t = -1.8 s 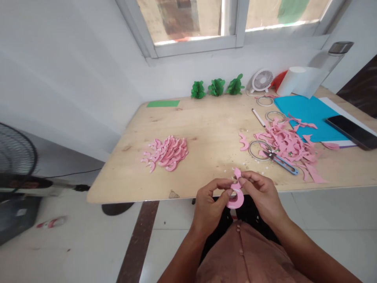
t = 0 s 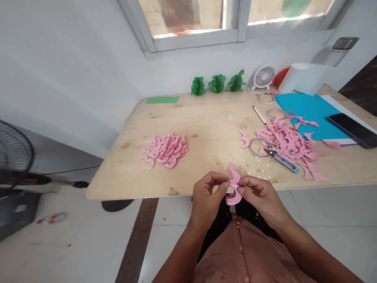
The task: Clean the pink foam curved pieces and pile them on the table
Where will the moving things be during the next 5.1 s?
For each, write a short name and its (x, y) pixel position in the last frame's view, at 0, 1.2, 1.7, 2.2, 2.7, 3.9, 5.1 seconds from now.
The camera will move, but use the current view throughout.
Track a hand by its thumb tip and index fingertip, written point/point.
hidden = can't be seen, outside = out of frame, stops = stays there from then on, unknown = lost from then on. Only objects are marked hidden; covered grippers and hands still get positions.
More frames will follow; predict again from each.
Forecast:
left hand: (230, 183)/(228, 181) (232, 187)/(236, 186) (230, 187)/(236, 186) (217, 180)/(222, 177) (220, 178)/(222, 171) (229, 184)/(230, 178) (226, 186)/(231, 180)

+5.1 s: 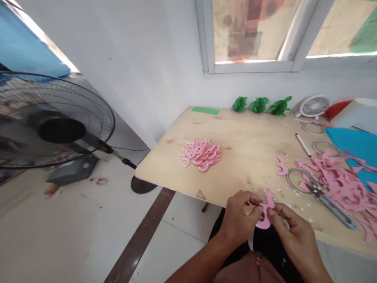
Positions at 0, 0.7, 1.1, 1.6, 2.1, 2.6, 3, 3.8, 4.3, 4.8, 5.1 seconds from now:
stack of pink curved foam pieces: (267, 210) (259, 206) (259, 206) (264, 207) (264, 209) (262, 208) (264, 216) (263, 217) (265, 220) (266, 211) (266, 211)
single pink curved foam piece: hidden hidden hidden (186, 159) (184, 158) (233, 185) (264, 200) (262, 197) (270, 214) (269, 210) (268, 209)
left hand: (258, 209)/(265, 205) (247, 194)/(249, 193) (258, 201)/(257, 200) (215, 177)/(216, 174) (185, 166)/(185, 168) (227, 198)/(226, 195) (251, 215)/(255, 218) (254, 195)/(251, 198) (264, 216)/(262, 216) (260, 211)/(263, 211) (259, 209)/(262, 210)
right hand: (266, 211)/(263, 210) (264, 204)/(257, 201) (266, 204)/(258, 200) (268, 203)/(264, 201) (267, 204)/(263, 203) (267, 204)/(262, 204) (266, 208)/(259, 204) (267, 211)/(258, 211) (267, 208)/(259, 208) (267, 210)/(260, 206) (267, 209)/(262, 205)

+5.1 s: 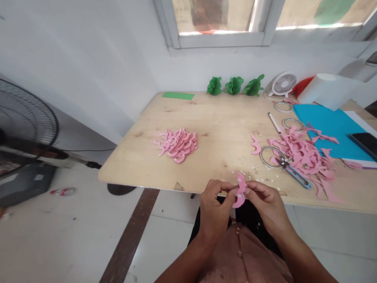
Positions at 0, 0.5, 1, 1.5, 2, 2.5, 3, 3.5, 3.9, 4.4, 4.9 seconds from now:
left hand: (234, 190)/(237, 191) (234, 190)/(233, 190) (234, 190)/(234, 188) (234, 192)/(234, 189) (234, 191)/(237, 192) (232, 190)/(234, 191) (233, 191)/(236, 192) (235, 192)/(239, 194) (238, 199)/(239, 190) stops

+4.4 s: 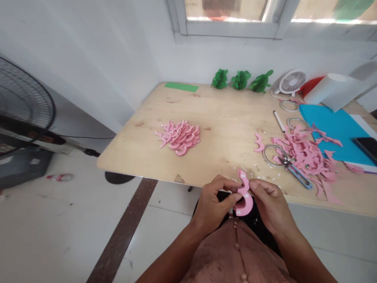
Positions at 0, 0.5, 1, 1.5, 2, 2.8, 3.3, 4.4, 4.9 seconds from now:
stack of pink curved foam pieces: (244, 193) (244, 193) (244, 194) (242, 201) (242, 204) (241, 198) (240, 198) (241, 199) (237, 187)
left hand: (240, 196)/(242, 190) (239, 195)/(241, 189) (239, 197)/(242, 193) (242, 193)/(244, 176) (244, 198)/(244, 186) (237, 187)/(240, 181) (237, 185)/(240, 181) (236, 181)/(239, 179) (230, 180)/(236, 176)
right hand: (249, 185)/(246, 184) (249, 187)/(246, 182) (248, 188)/(246, 184) (244, 192)/(240, 196) (243, 193)/(240, 200) (243, 191)/(239, 196) (244, 191)/(239, 193) (244, 189)/(239, 192) (252, 187)/(251, 178)

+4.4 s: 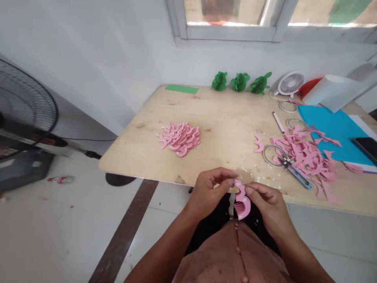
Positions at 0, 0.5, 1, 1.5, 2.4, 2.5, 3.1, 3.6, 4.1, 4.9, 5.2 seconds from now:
stack of pink curved foam pieces: (242, 199) (237, 187) (239, 180) (240, 177) (241, 182) (241, 182) (240, 185) (239, 185) (240, 184) (240, 180) (238, 183)
left hand: (236, 181)/(239, 179) (230, 180)/(236, 176) (236, 182)/(240, 177) (238, 185)/(246, 179) (237, 183)/(236, 176) (236, 182)/(235, 175) (237, 181)/(233, 176) (237, 181)/(232, 176) (237, 183)/(236, 178) (237, 183)/(238, 177) (237, 179)/(233, 174)
right hand: (244, 189)/(239, 192) (252, 187)/(251, 178) (245, 186)/(241, 186) (244, 184)/(241, 187) (246, 188)/(242, 191) (246, 188)/(241, 191) (247, 191)/(248, 201) (248, 191)/(245, 198) (246, 189)/(241, 193) stops

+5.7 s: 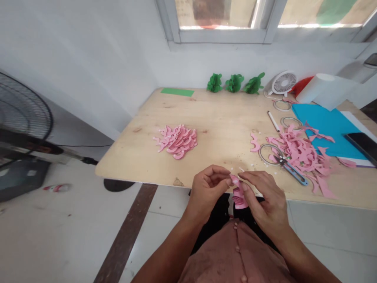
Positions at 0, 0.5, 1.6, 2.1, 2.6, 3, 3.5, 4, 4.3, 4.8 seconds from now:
right hand: (244, 186)/(238, 179) (240, 188)/(235, 179) (240, 187)/(237, 181) (240, 187)/(236, 181) (240, 188)/(234, 180) (239, 187)/(233, 181) (240, 187)/(236, 177) (240, 184)/(236, 185) stops

